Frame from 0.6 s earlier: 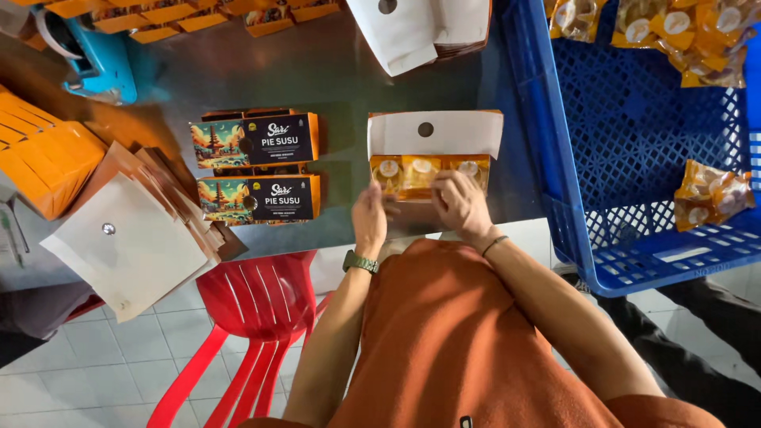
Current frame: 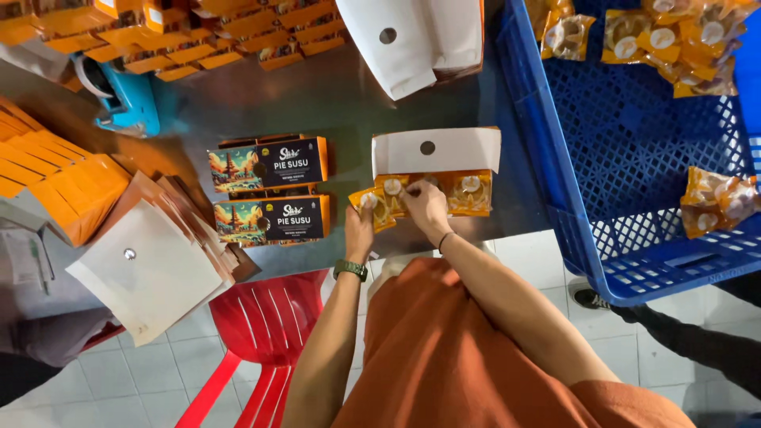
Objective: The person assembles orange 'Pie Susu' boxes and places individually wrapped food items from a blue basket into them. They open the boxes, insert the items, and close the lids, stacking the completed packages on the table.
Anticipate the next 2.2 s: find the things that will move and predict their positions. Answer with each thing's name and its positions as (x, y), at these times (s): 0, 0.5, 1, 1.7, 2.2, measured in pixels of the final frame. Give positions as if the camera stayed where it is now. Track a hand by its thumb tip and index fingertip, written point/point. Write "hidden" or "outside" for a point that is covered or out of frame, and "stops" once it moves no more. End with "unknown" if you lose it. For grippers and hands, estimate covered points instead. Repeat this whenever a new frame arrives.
orange Pie Susu box: (434, 182) (436, 182) (437, 183) (439, 192) (436, 203)
pie in yellow wrapper: (373, 208) (397, 192) (400, 193) (401, 205) hidden
pie in yellow wrapper: (398, 194) (431, 192) (435, 198) (435, 198) hidden
left hand: (371, 204)/(364, 210) (391, 202)/(378, 189) (417, 209)/(406, 179) (358, 167)/(378, 183) (432, 242)/(416, 190)
right hand: (401, 198)/(407, 196) (443, 194)/(446, 182) (478, 208)/(474, 185) (515, 151)/(490, 167) (466, 237)/(457, 186)

